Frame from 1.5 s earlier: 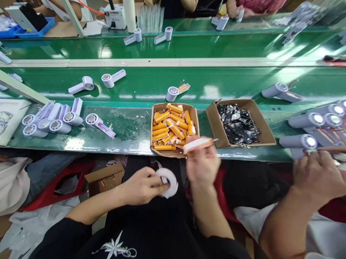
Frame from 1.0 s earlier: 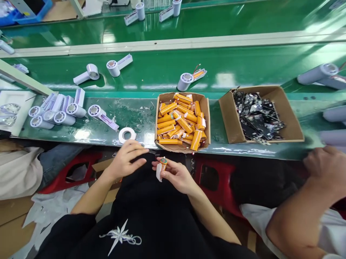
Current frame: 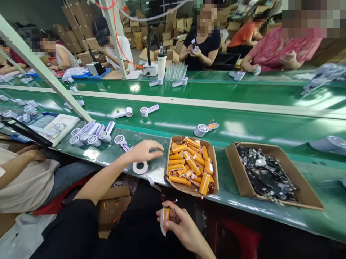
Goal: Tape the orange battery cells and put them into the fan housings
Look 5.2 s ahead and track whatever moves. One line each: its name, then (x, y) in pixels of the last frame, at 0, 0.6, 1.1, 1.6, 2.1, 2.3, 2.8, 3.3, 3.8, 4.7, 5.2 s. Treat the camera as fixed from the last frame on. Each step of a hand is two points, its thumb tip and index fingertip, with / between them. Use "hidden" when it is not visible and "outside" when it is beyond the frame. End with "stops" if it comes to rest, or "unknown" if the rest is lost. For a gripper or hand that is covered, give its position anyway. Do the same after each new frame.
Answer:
white tape roll: (140, 166) (140, 166) (140, 166) (140, 166) (140, 166) (140, 166) (140, 166) (145, 172) (153, 174) (165, 186) (169, 182)
orange battery cell: (165, 218) (202, 213) (178, 120) (179, 123) (181, 126) (182, 127) (186, 128) (207, 131) stops
lavender fan housing: (148, 110) (171, 122) (174, 125) (176, 125) (179, 125) (180, 125) (180, 124) (200, 128) stops
left hand: (161, 152)/(163, 150) (168, 123)/(168, 122) (176, 121)/(174, 120) (180, 120)/(177, 119) (182, 119)/(182, 121) (181, 119)/(181, 120) (161, 147)/(162, 143) (145, 181)/(145, 177) (148, 179)/(154, 179) (155, 189)/(166, 190) (164, 191)/(176, 188)
right hand: (164, 222)/(160, 207) (199, 216)/(198, 199) (176, 124)/(176, 118) (175, 128)/(175, 125) (179, 132)/(178, 126) (181, 129)/(179, 126) (190, 130)/(192, 130) (155, 185)/(157, 181) (174, 173)/(174, 169) (185, 187)/(180, 176) (194, 179)/(190, 169)

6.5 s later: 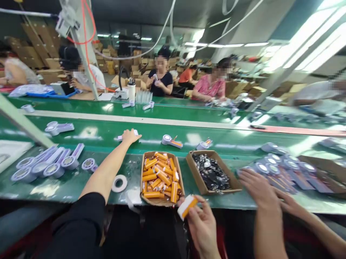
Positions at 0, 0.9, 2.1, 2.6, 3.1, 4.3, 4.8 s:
white tape roll: (119, 183) (119, 183) (119, 183) (119, 183) (121, 181) (131, 190) (134, 192)
orange battery cell: (188, 206) (177, 226) (154, 142) (159, 140) (166, 138) stops
orange battery cell: hidden hidden hidden hidden hidden (154, 172) (160, 182)
lavender fan housing: (127, 136) (146, 141) (151, 143) (156, 143) (164, 143) stops
left hand: (143, 136)/(135, 131) (145, 146)/(144, 142) (155, 140)/(153, 140) (157, 140)/(154, 137) (117, 193)/(122, 187) (129, 196)/(133, 197) (128, 199)/(135, 198)
right hand: (192, 207)/(194, 198) (180, 223)/(179, 210) (156, 146)/(154, 142) (155, 147)/(154, 144) (173, 206)/(168, 205) (152, 172)/(152, 170) (169, 177)/(167, 167)

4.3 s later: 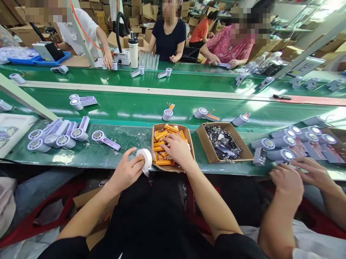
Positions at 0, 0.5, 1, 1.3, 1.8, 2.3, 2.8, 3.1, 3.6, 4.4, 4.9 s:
white tape roll: (144, 160) (147, 161) (157, 164) (156, 165) (136, 158) (136, 158) (136, 158) (136, 158) (136, 158) (132, 158) (139, 162)
orange battery cell: (165, 143) (180, 151) (179, 153) (176, 152) (195, 153) (201, 140) (143, 112) (141, 114) (145, 113) (159, 111) (159, 111)
lavender fan housing: (105, 140) (105, 140) (105, 140) (105, 140) (107, 142) (138, 116) (141, 119) (141, 118) (144, 118) (152, 112) (152, 112)
left hand: (142, 165)/(146, 165) (141, 167)/(148, 166) (153, 169)/(160, 166) (160, 176)/(163, 171) (113, 147)/(113, 141) (134, 120)/(136, 121) (139, 115)/(140, 116) (141, 113)/(141, 115) (144, 113)/(144, 114) (132, 166)/(132, 164) (134, 165)/(142, 165)
right hand: (162, 144)/(162, 141) (188, 146)/(183, 137) (177, 146)/(178, 143) (175, 152)/(184, 146) (197, 156)/(208, 150) (206, 156)/(216, 148) (142, 116)/(141, 112) (143, 120)/(142, 117) (143, 119)/(145, 119) (163, 178)/(160, 169) (151, 175)/(149, 173)

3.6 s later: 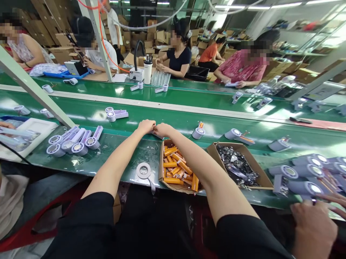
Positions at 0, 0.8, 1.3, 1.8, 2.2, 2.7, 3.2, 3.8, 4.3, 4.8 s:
white tape roll: (143, 170) (140, 171) (148, 176) (146, 173) (150, 176) (162, 186) (167, 186) (173, 175) (179, 185) (175, 186)
orange battery cell: (166, 129) (197, 129) stops
orange battery cell: hidden hidden hidden (173, 165) (180, 162) (189, 177) (183, 188) (198, 178) (203, 179) (205, 185)
lavender fan housing: (156, 132) (190, 129) stops
white tape backing strip: hidden hidden hidden (150, 213) (151, 213) (153, 218) (154, 224) (159, 233) (157, 210) (143, 193)
left hand: (154, 126)/(154, 127) (140, 180)/(140, 177) (142, 180)/(151, 181) (143, 180)/(150, 177) (148, 183)/(156, 181) (157, 190)/(167, 191) (165, 191)/(174, 190) (189, 211)/(174, 194) (184, 223)/(178, 222) (183, 195)/(182, 191)
right hand: (154, 132)/(155, 132) (173, 197)/(169, 187) (160, 193)/(158, 191) (169, 168)/(164, 160) (179, 163)/(181, 157) (178, 184)/(191, 181) (177, 183)/(176, 179) (197, 180)/(207, 168) (201, 182)/(213, 174) (199, 189)/(214, 185)

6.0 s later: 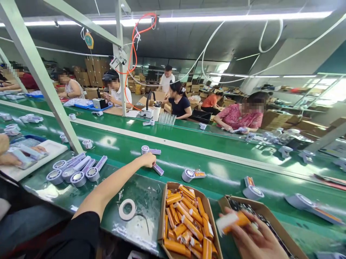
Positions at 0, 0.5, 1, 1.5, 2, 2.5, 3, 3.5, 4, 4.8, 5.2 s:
white tape roll: (127, 209) (127, 209) (127, 209) (127, 209) (128, 208) (128, 206) (128, 204) (141, 221) (154, 234) (166, 258) outside
orange battery cell: (236, 220) (164, 163) (162, 165) (166, 165) (170, 166) (174, 166) (199, 168) stops
orange battery cell: hidden hidden hidden hidden hidden hidden hidden hidden (192, 214) (184, 252) (185, 250)
lavender fan housing: (155, 166) (159, 165) (160, 167) (164, 168) (169, 168) (173, 166) (195, 174) stops
left hand: (151, 166)/(154, 166) (161, 161)/(159, 158) (165, 160)/(163, 157) (164, 158)/(165, 154) (172, 161)/(170, 158) (173, 156)/(172, 157) (124, 215)/(127, 210) (134, 232)/(142, 230) (143, 241)/(153, 241) outside outside
right hand: (234, 222)/(240, 213) (161, 164)/(160, 159) (160, 170)/(161, 165) (170, 171)/(166, 167) (172, 170)/(170, 168) (178, 169)/(174, 165) outside outside (191, 217)/(190, 208) outside outside/(179, 241)

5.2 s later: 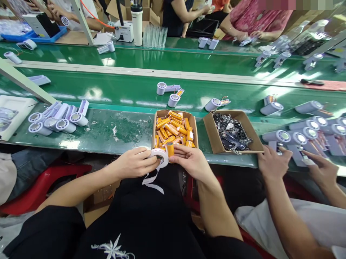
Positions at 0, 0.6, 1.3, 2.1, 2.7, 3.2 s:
white tape roll: (158, 158) (128, 140) (116, 134) stops
orange battery cell: (170, 150) (202, 133) (188, 126) (185, 126) (162, 96) (160, 101)
lavender fan housing: (167, 88) (167, 88) (177, 85) (152, 103) (150, 99) (151, 100)
left hand: (151, 162)/(161, 163) (127, 148)/(133, 143) (177, 92)/(177, 89) (150, 105)/(150, 105) (150, 96)/(150, 97) (153, 96)/(153, 97)
right hand: (166, 158)/(166, 148) (197, 133)/(209, 123) (188, 126)/(199, 120) (185, 129)/(195, 125) (158, 97)/(160, 92) (158, 101)/(156, 98)

